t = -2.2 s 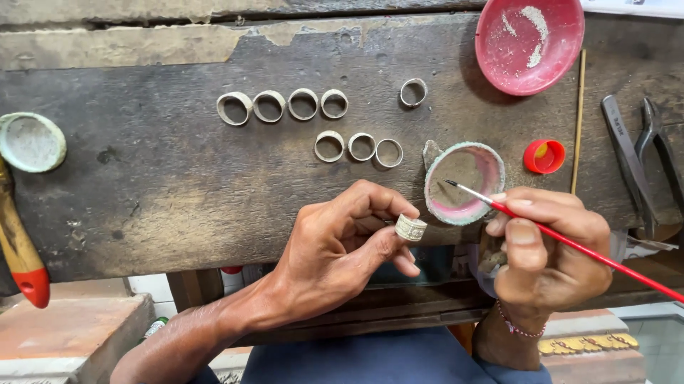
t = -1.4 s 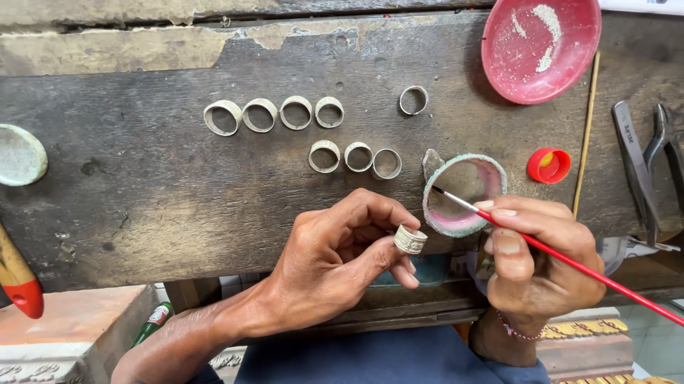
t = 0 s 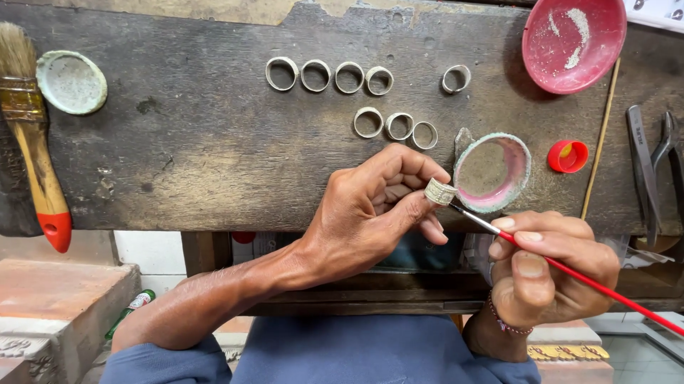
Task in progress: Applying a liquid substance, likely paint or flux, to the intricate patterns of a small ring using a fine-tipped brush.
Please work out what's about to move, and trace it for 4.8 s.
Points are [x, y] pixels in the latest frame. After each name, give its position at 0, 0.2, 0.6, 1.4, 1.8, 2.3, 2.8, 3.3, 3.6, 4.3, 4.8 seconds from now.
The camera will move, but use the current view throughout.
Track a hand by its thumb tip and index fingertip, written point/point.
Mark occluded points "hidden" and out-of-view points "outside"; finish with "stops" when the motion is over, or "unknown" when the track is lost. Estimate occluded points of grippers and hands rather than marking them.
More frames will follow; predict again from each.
thin red fine-tipped brush: [573, 273] [572, 272] [574, 272] [599, 243] [590, 237] [588, 235] [591, 267] [581, 272] [581, 271] [581, 270] [593, 255]
right hand: [529, 248]/[531, 241] [528, 248]/[531, 242] [527, 248]/[532, 242] [549, 212]/[551, 205] [535, 202]/[537, 195] [535, 203]/[536, 194] [551, 247]/[556, 238] [530, 245]/[537, 237] [527, 243]/[534, 236] [529, 242]/[536, 235] [546, 232]/[553, 225]

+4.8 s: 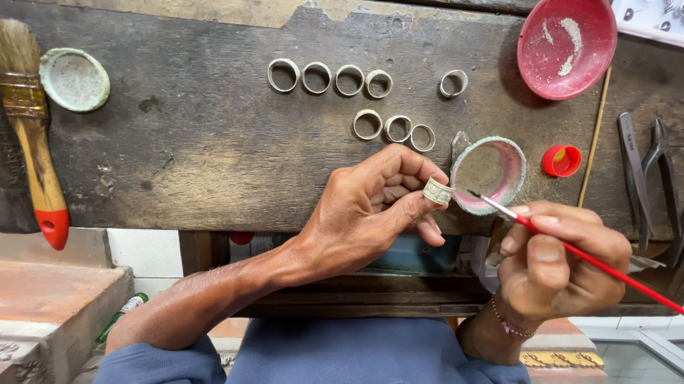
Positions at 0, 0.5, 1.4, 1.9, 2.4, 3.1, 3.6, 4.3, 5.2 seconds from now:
thin red fine-tipped brush: [585, 256] [584, 241] [581, 246] [578, 243] [571, 234] [578, 267] [574, 273] [572, 271] [597, 245]
right hand: [540, 234]/[546, 227] [532, 209]/[533, 200] [538, 224]/[542, 218] [534, 215]/[535, 207] [527, 207]/[524, 199] [545, 251]/[550, 244] [524, 248]/[531, 240] [521, 244]/[526, 237] [546, 214]/[548, 208]

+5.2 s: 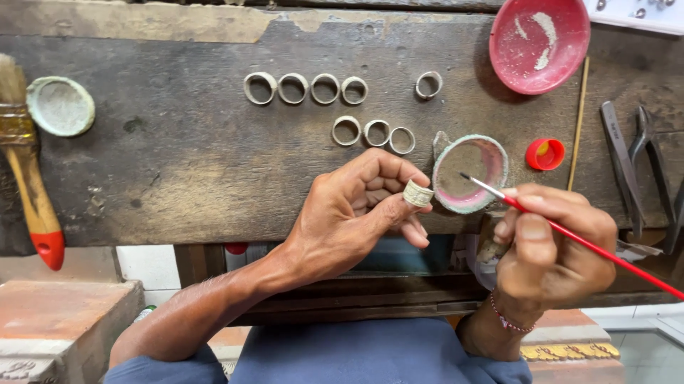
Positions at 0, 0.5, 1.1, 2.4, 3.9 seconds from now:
thin red fine-tipped brush: [579, 240] [565, 235] [559, 231] [555, 234] [559, 270]
right hand: [529, 210]/[530, 205] [512, 201]/[516, 194] [510, 200]/[512, 193] [508, 208]/[510, 200] [516, 247]/[523, 241]

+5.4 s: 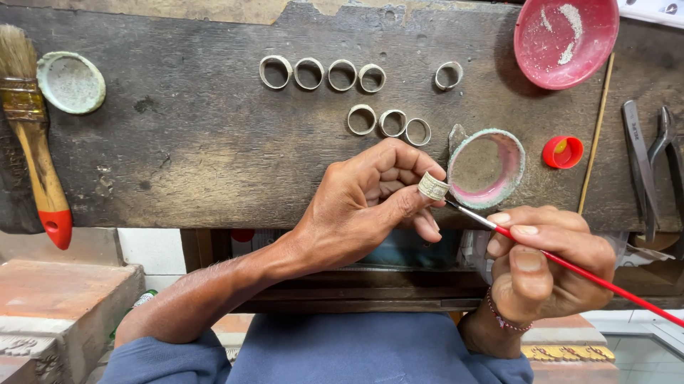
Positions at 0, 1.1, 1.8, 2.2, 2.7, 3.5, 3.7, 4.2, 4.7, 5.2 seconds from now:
thin red fine-tipped brush: [571, 267] [570, 267] [568, 266] [567, 266] [570, 267] [580, 251] [580, 240] [578, 239] [568, 236] [573, 245]
right hand: [526, 241]/[531, 236] [526, 243]/[533, 238] [523, 241]/[528, 234] [524, 242]/[529, 235] [525, 242]/[530, 235] [546, 232]/[551, 225] [540, 223]/[544, 215] [532, 213]/[536, 208] [518, 204]/[521, 200] [532, 222]/[534, 215]

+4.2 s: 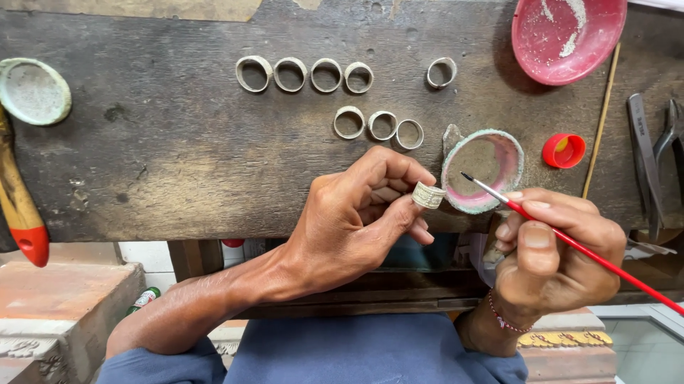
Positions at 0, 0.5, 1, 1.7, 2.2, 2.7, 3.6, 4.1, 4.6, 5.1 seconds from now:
thin red fine-tipped brush: [580, 247] [570, 244] [575, 254] [567, 285] [564, 282] [564, 281] [564, 281] [564, 282] [572, 277] [573, 243]
right hand: [532, 218]/[536, 213] [517, 209]/[520, 204] [531, 228]/[533, 221] [516, 255]/[522, 246] [518, 255]/[524, 247] [517, 254]/[523, 246] [515, 252]/[516, 243] [521, 257]/[527, 249] [533, 252]/[540, 246] [525, 214]/[529, 207]

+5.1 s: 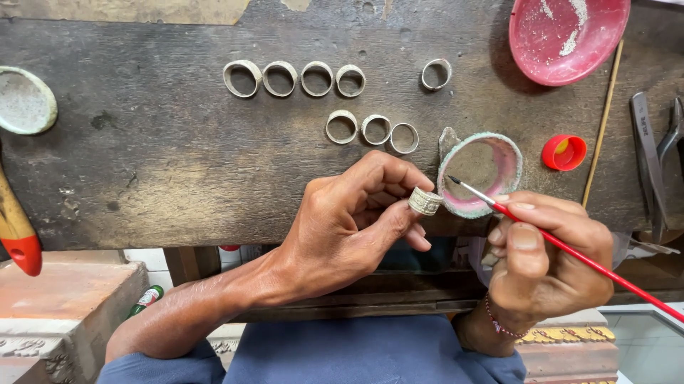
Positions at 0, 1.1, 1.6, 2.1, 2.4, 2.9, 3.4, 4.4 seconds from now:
thin red fine-tipped brush: [571, 251] [571, 283] [568, 296] [567, 294] [566, 293] [565, 292] [565, 292] [587, 291]
right hand: [522, 220]/[526, 213] [530, 256]/[540, 251] [519, 265]/[525, 256] [516, 262]/[521, 255] [514, 260]/[517, 254] [518, 263]/[524, 254] [523, 267]/[529, 259] [541, 259]/[548, 253]

